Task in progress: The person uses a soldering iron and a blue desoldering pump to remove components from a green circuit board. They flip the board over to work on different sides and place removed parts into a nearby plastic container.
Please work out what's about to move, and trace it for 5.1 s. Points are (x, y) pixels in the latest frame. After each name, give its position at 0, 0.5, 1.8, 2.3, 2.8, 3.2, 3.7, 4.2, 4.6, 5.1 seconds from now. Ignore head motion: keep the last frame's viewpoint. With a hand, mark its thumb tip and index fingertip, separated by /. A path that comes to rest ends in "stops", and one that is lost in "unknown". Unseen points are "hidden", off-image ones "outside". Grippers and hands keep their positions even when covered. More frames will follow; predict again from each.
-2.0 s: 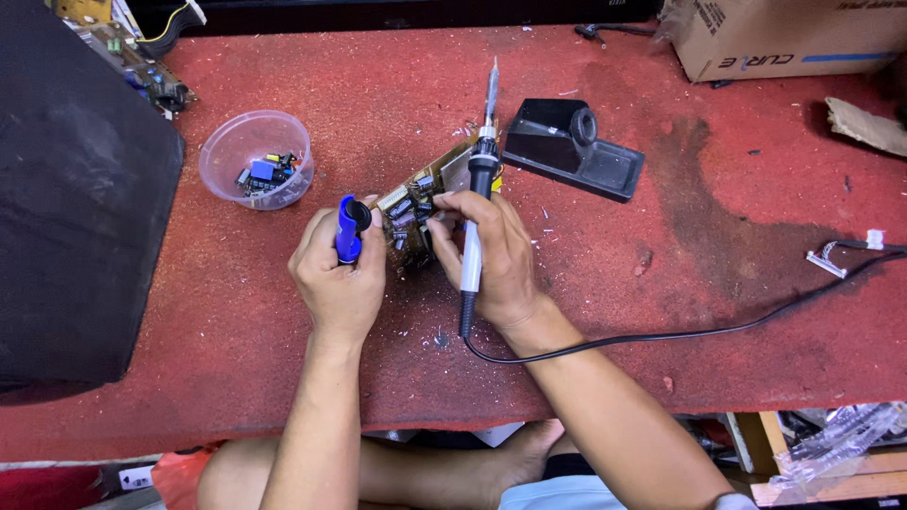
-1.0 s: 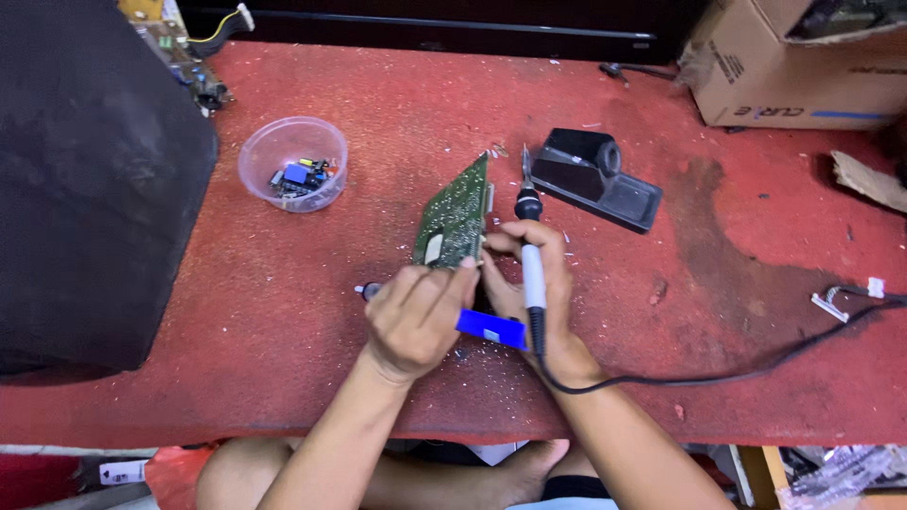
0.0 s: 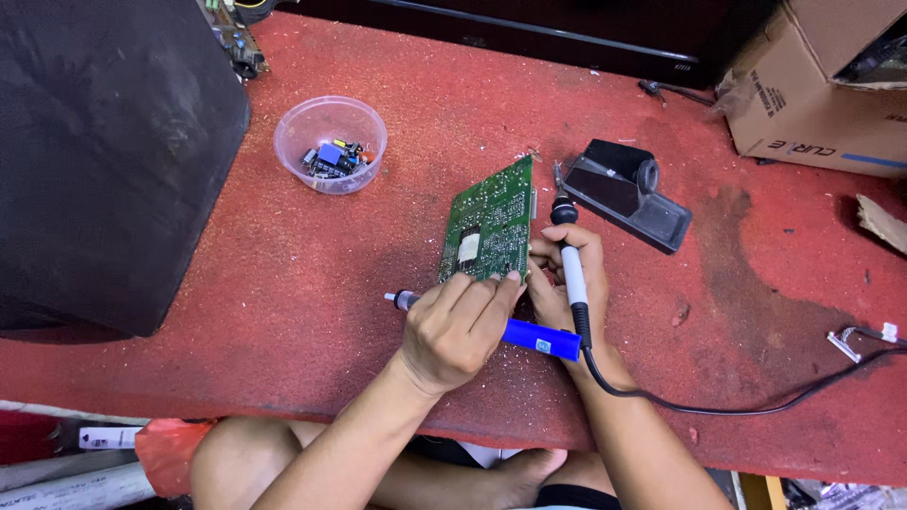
green circuit board: (489, 228) (490, 237) (466, 241) (483, 249) (493, 238) (482, 238) stops
soldering iron with white and black handle: (568, 246) (572, 248) (580, 257) (580, 250) (583, 275) (687, 218) (583, 251) stops
blue desoldering pump: (493, 326) (493, 358) (521, 338) stops
left hand: (509, 288)/(516, 285) (529, 331)/(524, 311) (489, 272)/(488, 267) (499, 286)/(498, 285) (482, 280)/(483, 280) (464, 276)/(457, 279) (465, 278)/(457, 282) (470, 283)/(456, 289) stops
right hand: (522, 257)/(550, 232) (521, 264)/(553, 233) (549, 256)/(562, 239) (546, 280)/(556, 245) (557, 288)/(559, 258) (707, 201)/(656, 187) (583, 222)/(562, 246) stops

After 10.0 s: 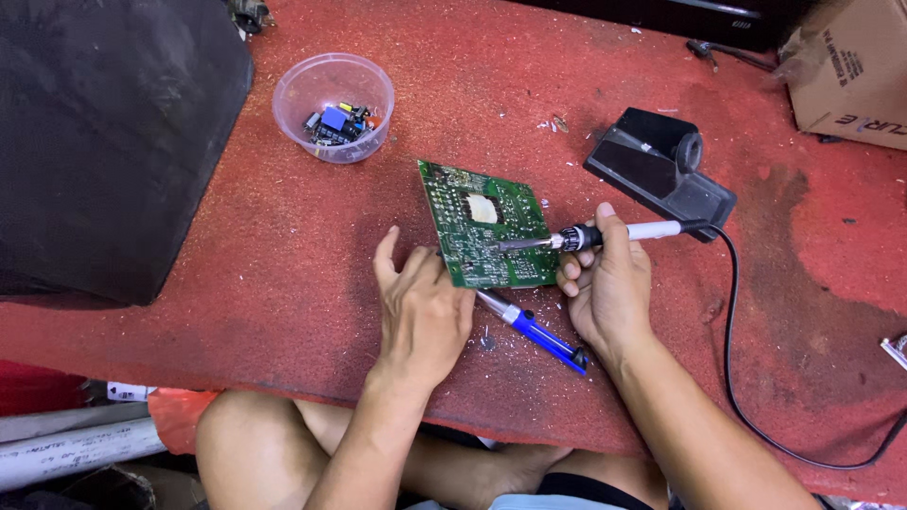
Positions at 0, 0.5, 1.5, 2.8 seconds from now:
green circuit board: (486, 227) (477, 230) (508, 226) (530, 226)
soldering iron with white and black handle: (605, 234) (598, 274) (586, 270) (674, 237)
small dark capacitor: hidden hidden (474, 304) (522, 244)
left hand: (469, 279)/(465, 277) (477, 287)/(458, 284) (482, 325)/(465, 311) (521, 254)/(520, 243)
right hand: (601, 205)/(585, 228) (538, 271)/(564, 234) (553, 262)/(553, 240) (640, 218)/(644, 194)

